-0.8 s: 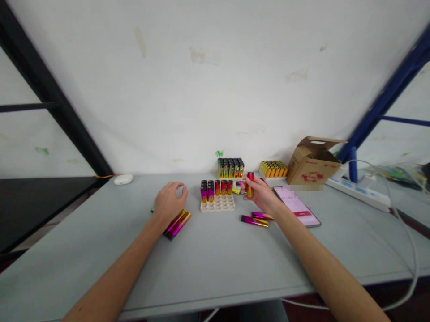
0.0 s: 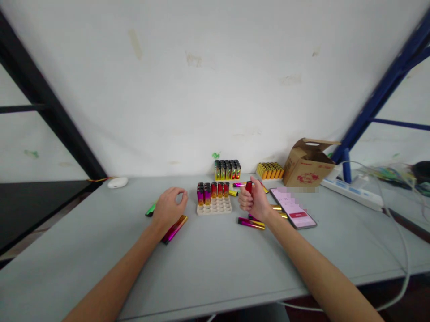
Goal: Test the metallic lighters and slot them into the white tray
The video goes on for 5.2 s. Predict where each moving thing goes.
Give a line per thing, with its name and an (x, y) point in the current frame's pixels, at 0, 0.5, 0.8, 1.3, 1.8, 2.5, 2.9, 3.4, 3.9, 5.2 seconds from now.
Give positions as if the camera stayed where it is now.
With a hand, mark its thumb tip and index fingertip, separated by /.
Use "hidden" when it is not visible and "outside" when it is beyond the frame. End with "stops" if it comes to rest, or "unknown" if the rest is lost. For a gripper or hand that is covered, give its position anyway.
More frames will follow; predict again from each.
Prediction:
red and gold metallic lighter: (249, 191) (247, 192) (247, 190) (245, 191) (245, 190) (239, 189) (226, 192) (215, 192) stops
left hand: (185, 193)/(186, 195) (185, 195)/(186, 196) (185, 195)/(186, 196) (185, 194)/(186, 196) (186, 194)/(186, 196) (189, 194)/(188, 193) (200, 202)/(204, 186) (201, 205)/(207, 188) stops
right hand: (248, 176)/(251, 195) (245, 179)/(248, 194) (245, 180)/(247, 193) (242, 183)/(245, 193) (247, 178)/(245, 193) (237, 183)/(232, 186) (221, 196)/(218, 189) (217, 195)/(215, 188) (219, 198)/(215, 184) (251, 208)/(249, 204)

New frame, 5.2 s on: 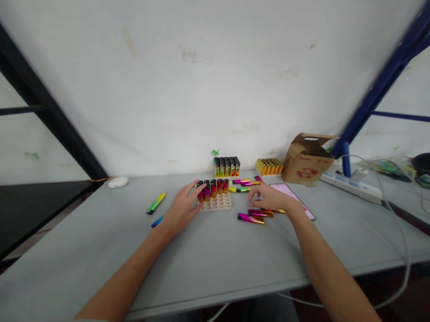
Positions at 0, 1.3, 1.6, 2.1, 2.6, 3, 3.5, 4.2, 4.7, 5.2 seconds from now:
red and gold metallic lighter: (265, 205) (252, 198) (243, 198) (244, 185) (242, 187) (240, 187) (242, 190) (240, 187) (228, 190) (211, 195)
left hand: (200, 202)/(206, 185) (205, 205)/(196, 182) (206, 206)/(198, 183) (208, 212)/(200, 186) (208, 212)/(203, 186) (207, 209)/(201, 187) (207, 206)/(201, 187) (207, 205)/(201, 186) (216, 209)/(216, 197) (215, 202)/(216, 202)
right hand: (251, 203)/(248, 200) (256, 199)/(250, 195) (244, 201)/(240, 200) (246, 178)/(243, 181) (246, 174)/(243, 185) (243, 177)/(239, 188) (242, 182)/(241, 192) (241, 180)/(235, 188) (225, 197)/(222, 190) (228, 187)/(222, 189)

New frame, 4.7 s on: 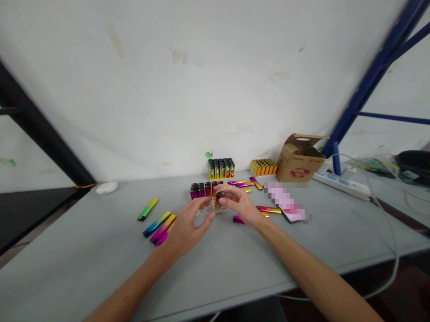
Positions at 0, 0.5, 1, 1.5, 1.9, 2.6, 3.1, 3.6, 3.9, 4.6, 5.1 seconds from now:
red and gold metallic lighter: (218, 200) (199, 204) (188, 202) (187, 201) (187, 201) (187, 202) (183, 202) (189, 203) (190, 199) (212, 205) (229, 188)
left hand: (212, 213)/(211, 201) (210, 206)/(211, 206) (185, 192)/(190, 203) (184, 190)/(189, 203) (187, 193)/(190, 201) (189, 196)/(189, 202) (186, 196)/(187, 200) (187, 192)/(192, 198) (193, 194)/(197, 195) (217, 214)/(216, 206) (192, 198)/(194, 199)
right hand: (220, 200)/(217, 193) (223, 190)/(217, 192) (230, 185)/(224, 191) (230, 185)/(225, 191) (229, 186)/(225, 191) (226, 198)/(222, 201) (227, 196)/(223, 199) (228, 195)/(224, 197) (225, 195)/(222, 197) (216, 198)/(215, 202) (231, 186)/(228, 182)

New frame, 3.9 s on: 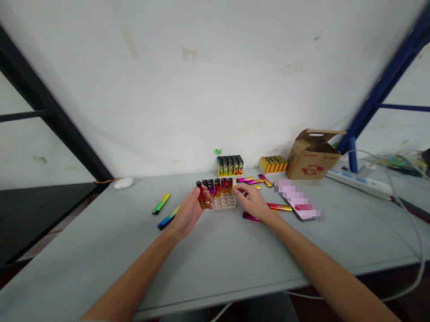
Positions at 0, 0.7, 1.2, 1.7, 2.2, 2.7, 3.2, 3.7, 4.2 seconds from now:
red and gold metallic lighter: (201, 194) (223, 200) (238, 184) (228, 186) (224, 188) stops
red and gold metallic lighter: (279, 207) (279, 207) (279, 207) (279, 207) (279, 207) (279, 207) (279, 207) (263, 196) (246, 191)
left hand: (204, 189)/(207, 191) (227, 209)/(225, 202) (203, 193)/(204, 195) (205, 196)/(204, 184) (202, 198)/(202, 183) stops
right hand: (234, 191)/(231, 193) (226, 194)/(225, 198) (240, 183)/(237, 178) (228, 190)/(226, 181) (231, 192)/(223, 180) (251, 195)/(250, 194) (260, 191)/(254, 188) (258, 200)/(254, 196) (239, 181)/(239, 172)

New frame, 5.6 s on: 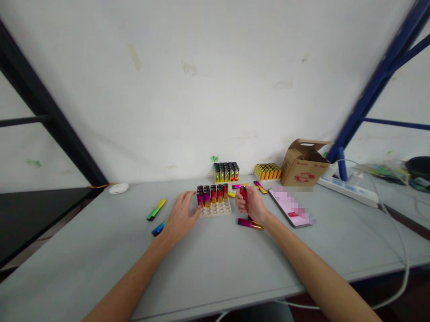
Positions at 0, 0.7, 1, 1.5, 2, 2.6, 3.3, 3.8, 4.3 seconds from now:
red and gold metallic lighter: (243, 196) (246, 196) (245, 196) (243, 195) (240, 195) (231, 193) (229, 193) (228, 193) (226, 194)
green and yellow metallic lighter: (157, 210) (157, 210) (157, 210) (157, 210) (157, 210) (157, 210) (157, 210) (159, 199) (160, 206)
left hand: (197, 205)/(197, 192) (197, 206)/(198, 193) (197, 206)/(198, 193) (198, 206)/(198, 193) (198, 206)/(198, 192) (198, 206)/(198, 192) (187, 202)/(184, 192) (167, 196)/(167, 195) (167, 203)/(163, 204)
right hand: (243, 186)/(242, 197) (244, 186)/(246, 198) (243, 188)/(245, 197) (241, 188)/(243, 197) (239, 186)/(236, 196) (232, 194)/(228, 192) (232, 193)/(234, 188) (231, 194)/(231, 188) (232, 196)/(227, 186)

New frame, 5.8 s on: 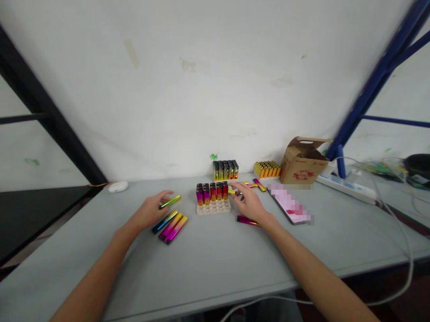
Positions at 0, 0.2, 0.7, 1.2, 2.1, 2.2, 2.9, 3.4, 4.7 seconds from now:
purple and gold metallic lighter: (170, 226) (170, 226) (170, 226) (173, 225) (196, 213) (199, 219) (235, 192) (239, 193) (243, 194)
purple and gold metallic lighter: (176, 230) (176, 230) (176, 230) (176, 230) (176, 230) (176, 230) (178, 236) (175, 233) (183, 201)
left hand: (169, 208)/(174, 195) (174, 205)/(177, 201) (175, 219)/(169, 221) (179, 222)/(175, 226) (200, 204)/(201, 211) (204, 208)/(206, 215) (191, 225)/(178, 223) (190, 218)/(182, 221) (178, 194)/(178, 193)
right hand: (234, 195)/(227, 185) (234, 195)/(227, 185) (234, 195)/(227, 185) (234, 195)/(227, 185) (209, 219)/(197, 216) (206, 222)/(197, 220) (234, 185)/(230, 191) (242, 178)/(238, 196) (241, 181)/(241, 197)

